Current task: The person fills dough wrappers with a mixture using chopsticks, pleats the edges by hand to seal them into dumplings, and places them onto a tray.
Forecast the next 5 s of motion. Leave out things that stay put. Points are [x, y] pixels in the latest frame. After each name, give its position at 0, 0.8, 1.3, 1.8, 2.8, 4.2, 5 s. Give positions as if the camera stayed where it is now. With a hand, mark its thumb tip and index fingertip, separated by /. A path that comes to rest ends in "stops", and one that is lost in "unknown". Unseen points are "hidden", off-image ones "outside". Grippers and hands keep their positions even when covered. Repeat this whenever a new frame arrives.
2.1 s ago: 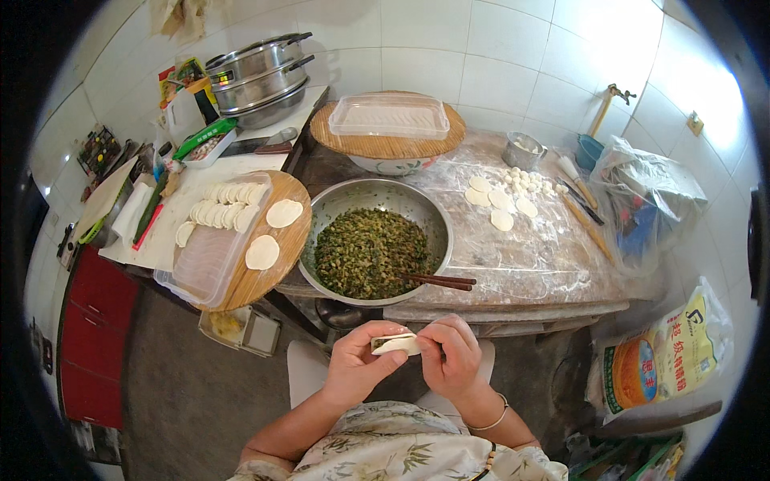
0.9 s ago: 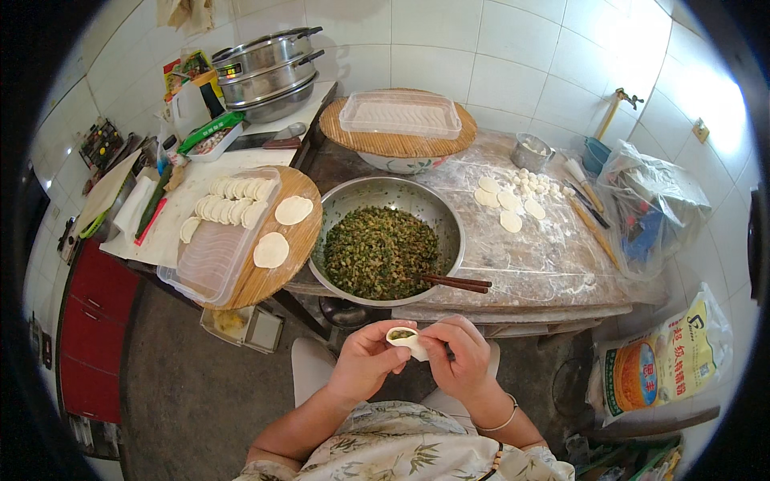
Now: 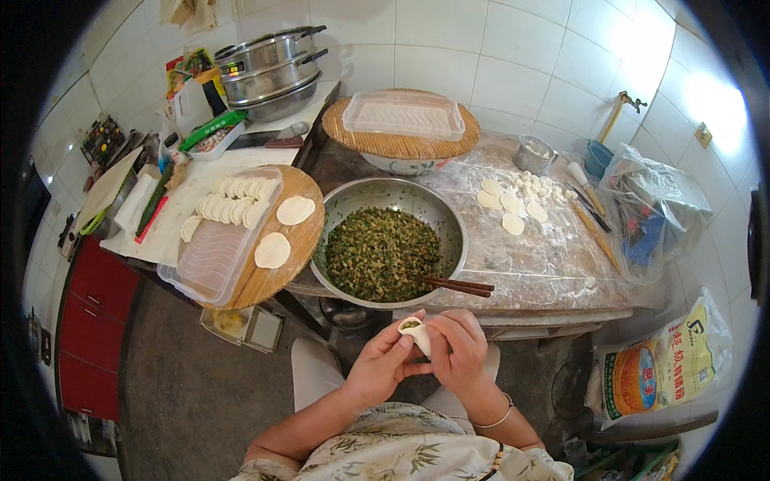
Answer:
white filled dumpling: [415, 334] [415, 340] [416, 340] [404, 336] [410, 339] [405, 343] [401, 340]
left hand: [406, 335]/[423, 317] [409, 343]/[418, 322] [412, 344]/[418, 325] [399, 334]/[408, 319] [408, 345]/[409, 313] [410, 358]/[406, 309] [408, 351]/[403, 310]
right hand: [432, 329]/[431, 322] [430, 391]/[434, 379] [447, 340]/[440, 356] [418, 338]/[421, 324] [424, 330]/[423, 322] [422, 329]/[420, 322] [412, 321]/[411, 317]

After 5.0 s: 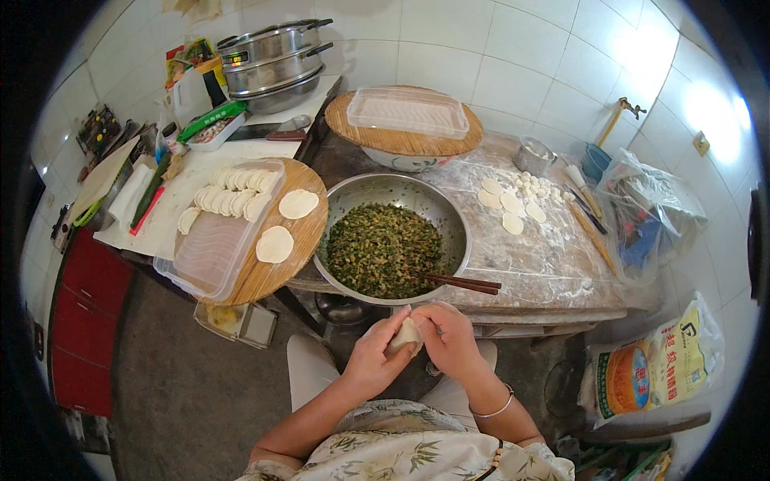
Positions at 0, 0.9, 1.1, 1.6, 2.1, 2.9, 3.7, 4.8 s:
white filled dumpling: [405, 337] [393, 329] [391, 329] [395, 330] [400, 334] [398, 334] [394, 335] [382, 336]
left hand: [412, 348]/[408, 307] [398, 340]/[391, 306] [399, 341]/[393, 307] [396, 345]/[394, 306] [399, 346]/[398, 311] [402, 344]/[400, 316] [404, 342]/[402, 317] [397, 338]/[399, 321]
right hand: [418, 318]/[416, 314] [402, 312]/[402, 306] [401, 313]/[402, 308] [404, 311]/[402, 305] [410, 317]/[412, 313] [411, 320]/[413, 317] [411, 320]/[412, 316] [408, 330]/[407, 327]

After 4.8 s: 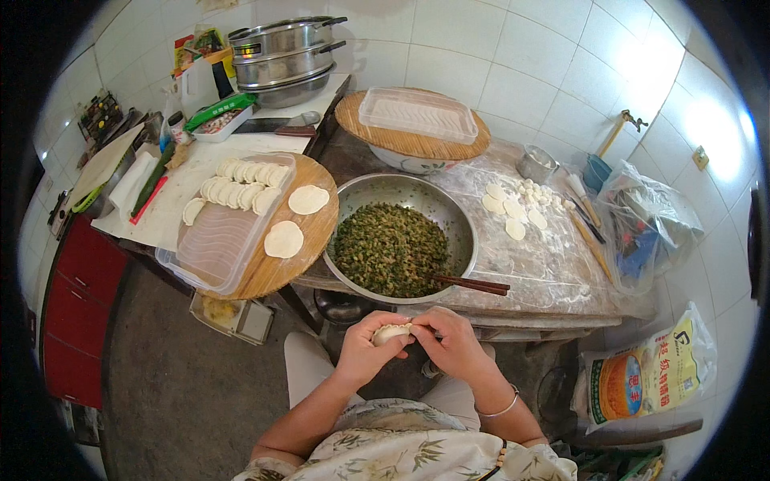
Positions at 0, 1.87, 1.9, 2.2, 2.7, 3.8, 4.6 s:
white filled dumpling: [391, 334] [209, 212] [208, 213] stops
round dough wrapper: [308, 200] [308, 200] [308, 200] [308, 200] [308, 200] [351, 258] [372, 297]
left hand: [405, 337]/[407, 320] [202, 216]/[206, 204] [199, 216]/[204, 203] [216, 200]/[221, 187] [309, 191]/[313, 190] [344, 249]/[358, 246] [352, 287]/[373, 277]
right hand: [417, 329]/[416, 326] [400, 285]/[399, 282] [400, 285]/[399, 282] [399, 286]/[398, 284] [414, 296]/[413, 293] [471, 271]/[449, 278] [471, 273]/[428, 296]

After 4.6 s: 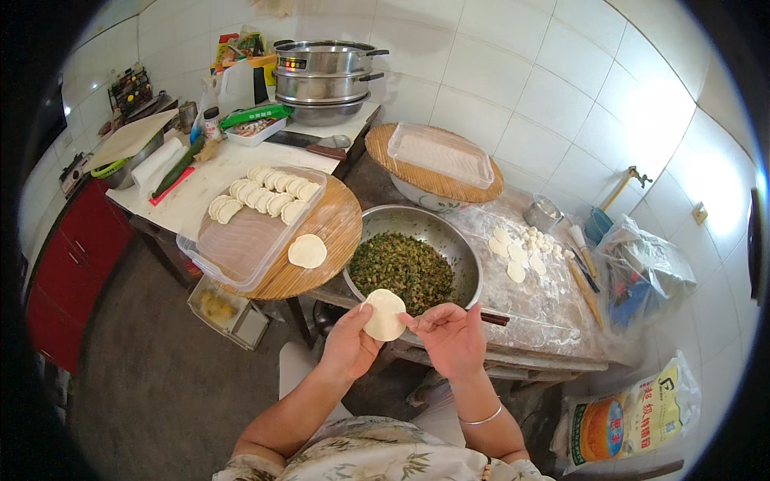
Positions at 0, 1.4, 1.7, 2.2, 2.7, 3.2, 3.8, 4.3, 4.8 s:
round dough wrapper: [384, 315] [359, 320] [367, 316] [367, 311] [389, 281] [389, 282] [399, 287] [384, 288] [383, 289]
pair of dark red-brown chopsticks: [480, 315] [476, 294] [483, 266] [492, 272] [471, 298] [471, 328] [467, 301] [484, 274] [484, 269]
left hand: [366, 304]/[386, 297] [332, 300]/[365, 298] [342, 297]/[372, 296] [343, 294]/[373, 293] [365, 260]/[391, 259] [352, 262]/[395, 264] [352, 260]/[404, 263] [341, 268]/[386, 267] [340, 270]/[383, 270]
right hand: [476, 303]/[438, 317] [473, 286]/[470, 290] [486, 264]/[483, 265] [498, 263]/[490, 270] [493, 309]/[482, 308] [474, 344]/[474, 334] [505, 298]/[489, 301] [486, 269]/[484, 272] [494, 259]/[486, 267]

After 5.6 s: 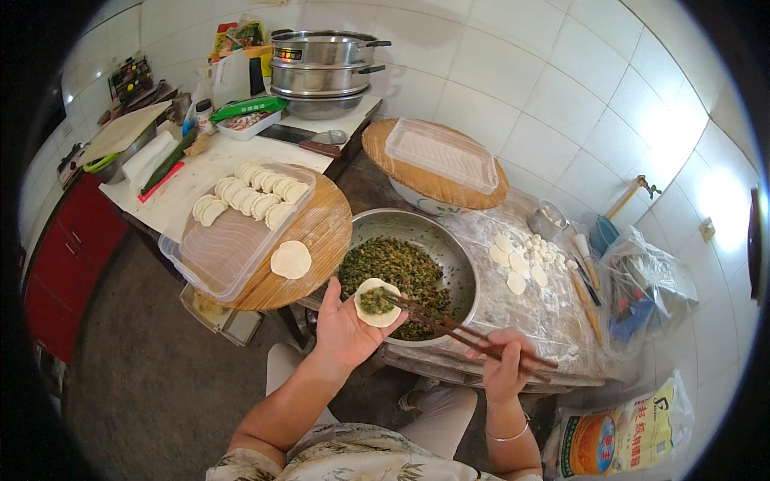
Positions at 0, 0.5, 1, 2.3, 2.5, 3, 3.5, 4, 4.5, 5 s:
round dough wrapper: [378, 303] [381, 306] [371, 300] [381, 313] [379, 311] [364, 320] [408, 369] [416, 385] [412, 382] [414, 379]
pair of dark red-brown chopsticks: [469, 335] [458, 322] [462, 318] [456, 326] [460, 334] [459, 334] [484, 352] stops
left hand: [330, 277]/[386, 280] [325, 285]/[384, 282] [316, 279]/[375, 276] [329, 283]/[390, 288] [328, 283]/[387, 287] [328, 296]/[366, 295] [404, 386]/[418, 357] [409, 403]/[416, 366] [403, 397]/[410, 363] [407, 390]/[411, 361]
right hand: [513, 346]/[489, 342] [496, 323]/[481, 317] [514, 326]/[491, 314] [501, 324]/[486, 326] [503, 325]/[485, 329] [443, 329]/[450, 331] [405, 385]/[409, 357] [423, 393]/[421, 378] [443, 387]/[443, 381] [445, 381]/[446, 374]

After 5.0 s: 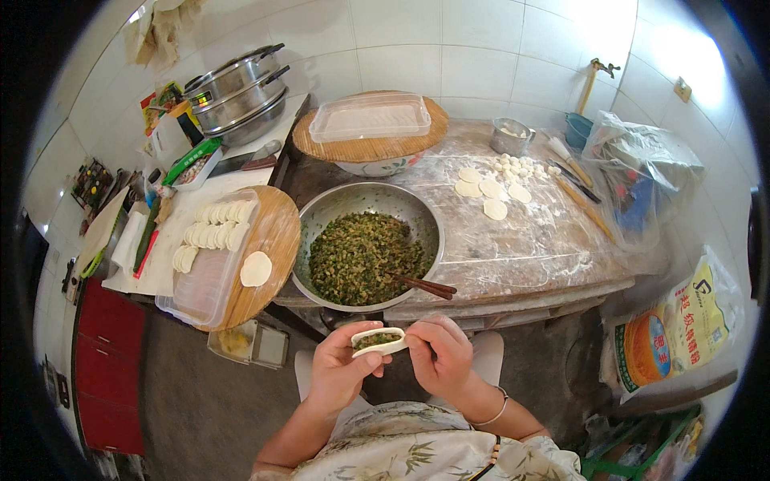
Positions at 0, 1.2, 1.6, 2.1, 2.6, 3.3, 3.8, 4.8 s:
round dough wrapper: [379, 342] [372, 330] [374, 326] [375, 314] [371, 305] [380, 309] [380, 320] [378, 320]
left hand: [376, 354]/[375, 324] [367, 328]/[371, 309] [378, 324]/[381, 307] [370, 319]/[377, 294] [371, 309]/[373, 285] [383, 311]/[380, 286] [377, 314]/[380, 290] [390, 329]/[385, 299]
right hand: [411, 335]/[409, 328] [395, 321]/[394, 316] [397, 317]/[397, 311] [394, 309]/[396, 303] [390, 298]/[391, 295] [394, 295]/[395, 292] [388, 300]/[389, 299] [386, 312]/[383, 306]

